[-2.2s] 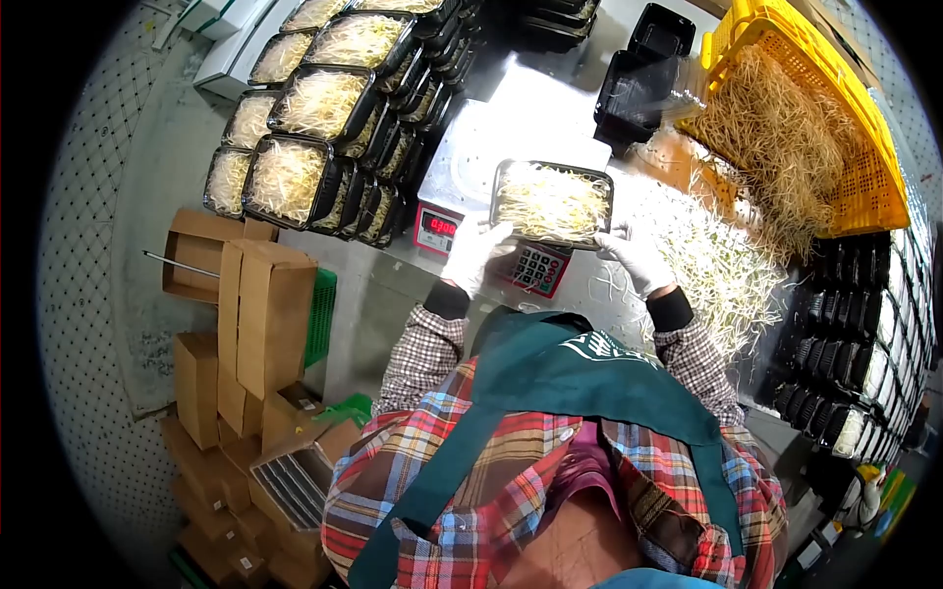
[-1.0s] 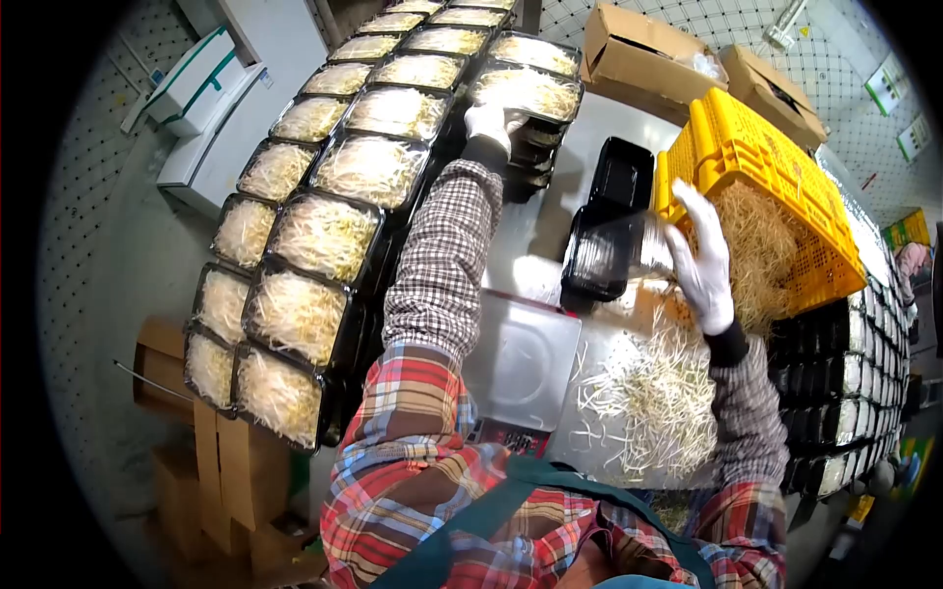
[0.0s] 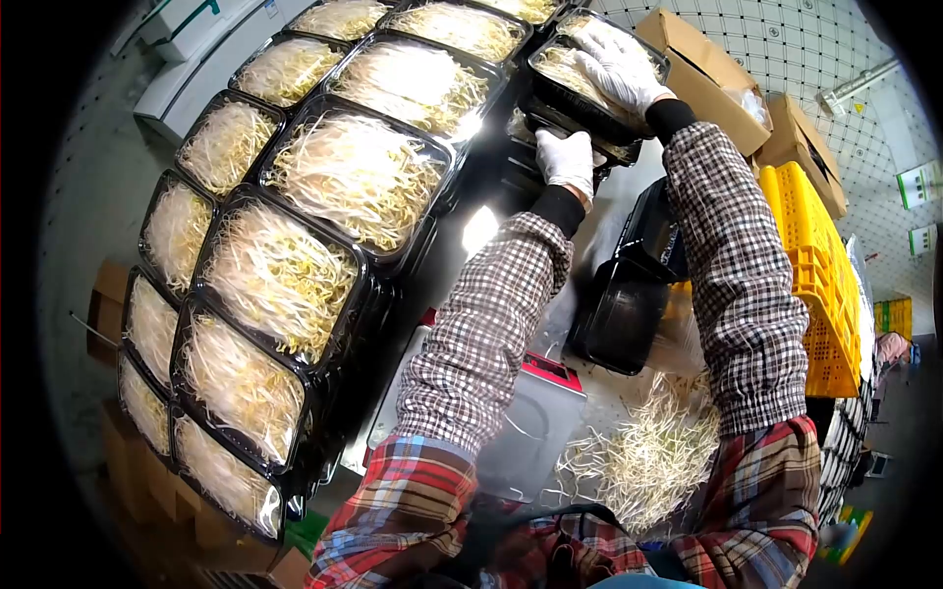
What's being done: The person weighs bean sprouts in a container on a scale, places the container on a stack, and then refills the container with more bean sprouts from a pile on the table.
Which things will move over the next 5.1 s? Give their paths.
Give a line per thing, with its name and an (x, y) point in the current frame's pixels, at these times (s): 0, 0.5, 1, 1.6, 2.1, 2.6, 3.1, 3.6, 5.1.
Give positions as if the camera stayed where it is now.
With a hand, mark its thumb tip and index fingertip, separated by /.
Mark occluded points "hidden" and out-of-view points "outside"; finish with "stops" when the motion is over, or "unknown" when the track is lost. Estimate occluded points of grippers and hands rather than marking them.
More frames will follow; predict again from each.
black plastic tray: (654, 225) (654, 225) (673, 221) (670, 325) (576, 473) hidden hidden hidden (522, 445)
large heap of bean sprouts: hidden hidden hidden hidden hidden (755, 298) (741, 308) (777, 319) (682, 458)
left hand: (586, 131)/(571, 129) (580, 178)/(582, 176) (652, 256)/(650, 256) (685, 391)/(693, 382) (623, 488)/(647, 467) (737, 270)/(747, 245) (731, 236)/(734, 214) (780, 279)/(786, 260) (649, 473)/(668, 424)
right hand: (574, 57)/(577, 32) (661, 76)/(651, 52) (713, 492)/(728, 479) (632, 452)/(637, 433) (747, 432)/(774, 419) (768, 315)/(791, 280) (781, 303)/(793, 280) (795, 324)/(801, 311) (693, 484)/(711, 432)

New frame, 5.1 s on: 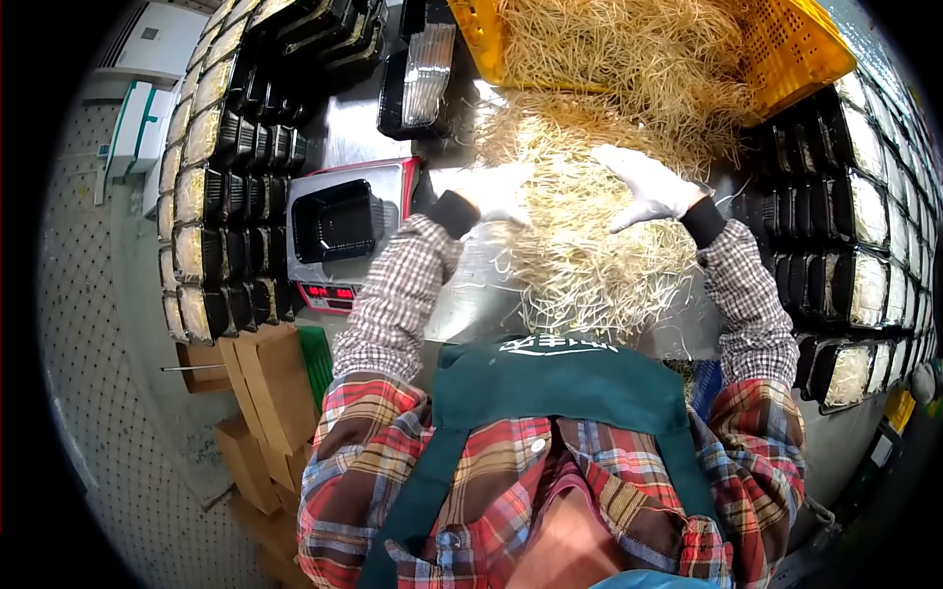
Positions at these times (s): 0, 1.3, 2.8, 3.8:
large heap of bean sprouts: (572, 199) (583, 236) (562, 188) (559, 190)
left hand: (529, 229)/(533, 164) (547, 282)/(558, 244) (504, 125)/(507, 115) (528, 182)/(534, 169)
right hand: (613, 235)/(594, 152) (599, 292)/(579, 230) (595, 160)/(572, 122) (591, 166)/(566, 146)

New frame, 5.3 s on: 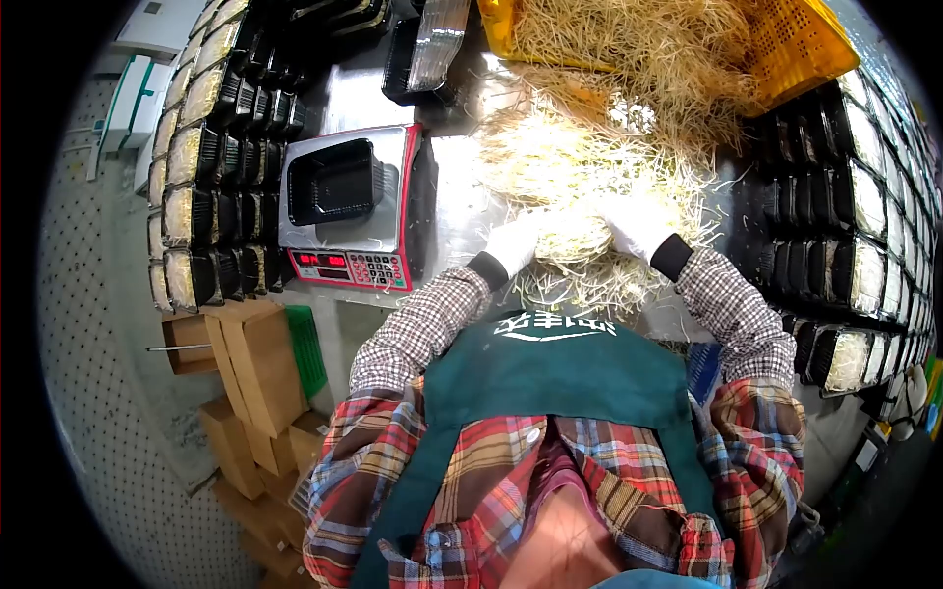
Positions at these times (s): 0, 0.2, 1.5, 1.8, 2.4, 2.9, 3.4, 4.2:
black plastic tray: (332, 183) (332, 183) (332, 183) (332, 183) (332, 183) (332, 183) (367, 137) (350, 196)
large heap of bean sprouts: (575, 221) (602, 225) (574, 239) (552, 233) (530, 223) (518, 217) (410, 258) (246, 287)
handful of bean sprouts: hidden hidden hidden hidden hidden hidden (538, 172) (311, 207)
left hand: (537, 232)/(543, 220) (528, 244)/(539, 226) (535, 243)/(543, 212) (494, 280)/(491, 259) (476, 287)/(486, 278) (289, 193)/(268, 181) (332, 144)/(326, 111) (342, 224)/(317, 173)
right hand: (615, 221)/(600, 205) (661, 200)/(652, 184) (622, 210)/(622, 188) (546, 253)/(538, 180) (538, 244)/(533, 200) (545, 241)/(542, 191) (578, 214)/(569, 127) (338, 211)/(317, 180)

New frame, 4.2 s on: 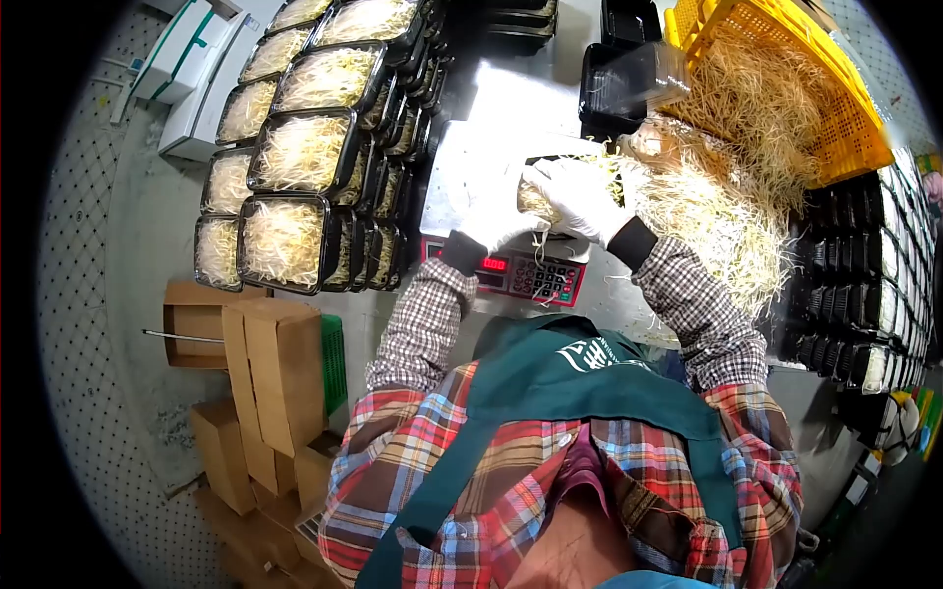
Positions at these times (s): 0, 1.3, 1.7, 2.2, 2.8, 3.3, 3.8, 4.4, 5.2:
handful of bean sprouts: (560, 194) (573, 202) (580, 200) (563, 202) (562, 201) (558, 199) (580, 200) (569, 198) (564, 197)
left hand: (545, 223)/(520, 161) (574, 187)/(563, 162) (571, 186)/(563, 161) (499, 166)/(498, 147) (567, 215)/(566, 175) (501, 186)/(496, 146) (580, 211)/(582, 174) (538, 214)/(528, 161) (579, 227)/(572, 168)
right hand: (545, 208)/(531, 169) (614, 179)/(604, 156) (662, 175)/(657, 175) (612, 189)/(600, 170) (590, 203)/(583, 175) (612, 222)/(616, 145) (624, 185)/(623, 180) (622, 178)/(611, 157) (576, 199)/(574, 171)

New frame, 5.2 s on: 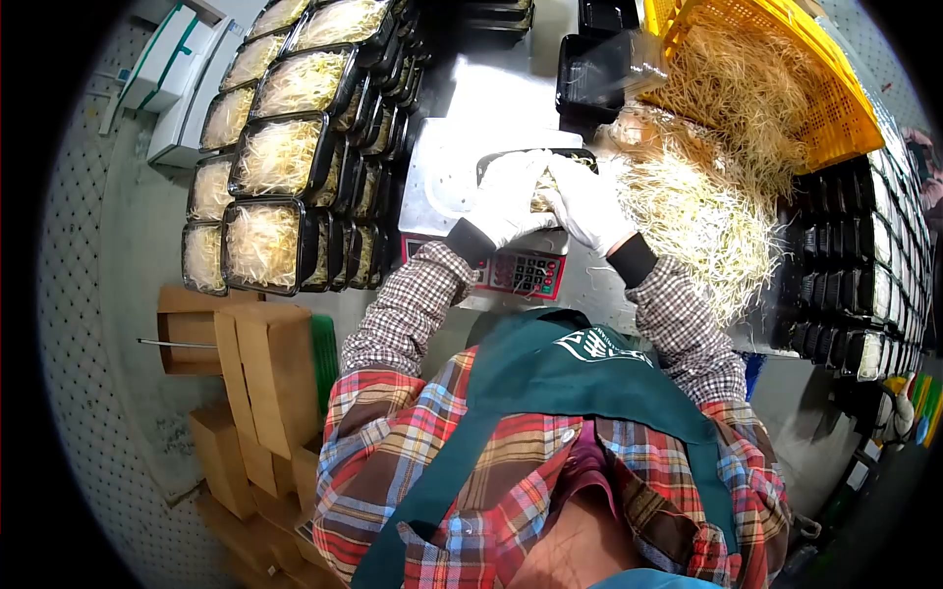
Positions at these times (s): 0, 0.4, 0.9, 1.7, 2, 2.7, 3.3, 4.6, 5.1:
clear plastic lid: hidden hidden hidden hidden hidden (608, 72) (607, 76) (571, 140) (449, 185)
left hand: (558, 218)/(548, 159) (557, 210)/(568, 146) (559, 215)/(554, 152) (546, 195)/(542, 158) (543, 210)/(530, 158) (457, 201)/(441, 160) (410, 210)/(407, 187) (517, 182)/(507, 143) (420, 230)/(399, 196)
right hand: (552, 190)/(550, 161) (575, 186)/(596, 144) (568, 219)/(576, 143) (553, 186)/(558, 163) (557, 206)/(558, 149) (642, 79)/(623, 53) (635, 62)/(624, 60) (693, 240)/(703, 224) (752, 225)/(755, 222)

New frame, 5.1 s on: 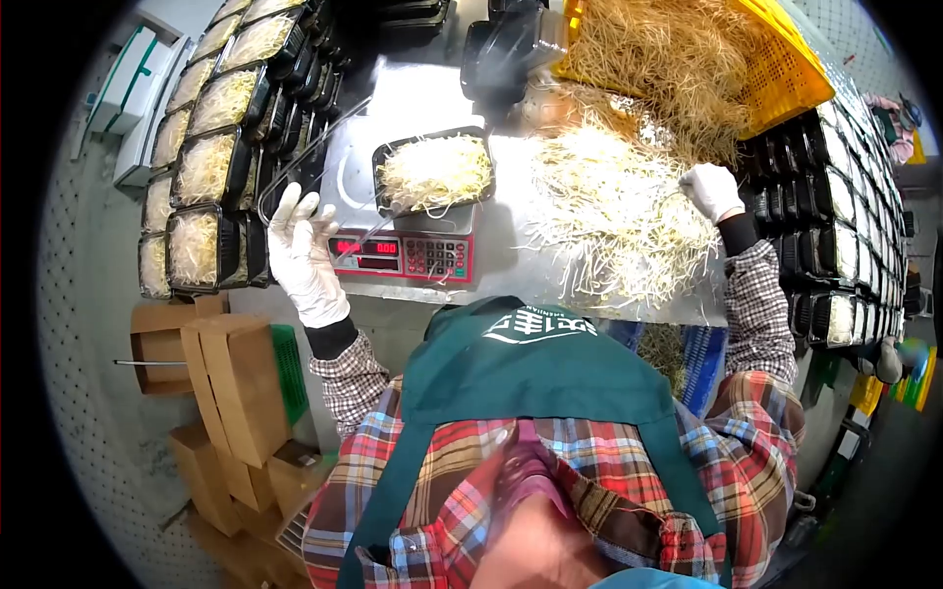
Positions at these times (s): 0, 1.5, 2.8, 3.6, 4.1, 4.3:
clear plastic lid: (327, 174) hidden (432, 266) (462, 267) (463, 263) (435, 247)
left hand: (300, 217)/(288, 190) (496, 213)/(491, 197) (430, 266)/(433, 259) (420, 294)/(421, 262) (408, 278)/(413, 254) (392, 265)/(395, 245)
right hand: (680, 185)/(683, 183) (395, 198)/(373, 187) (500, 168)/(496, 156) (611, 185)/(609, 168) (496, 158)/(498, 123) (465, 160)/(465, 120)

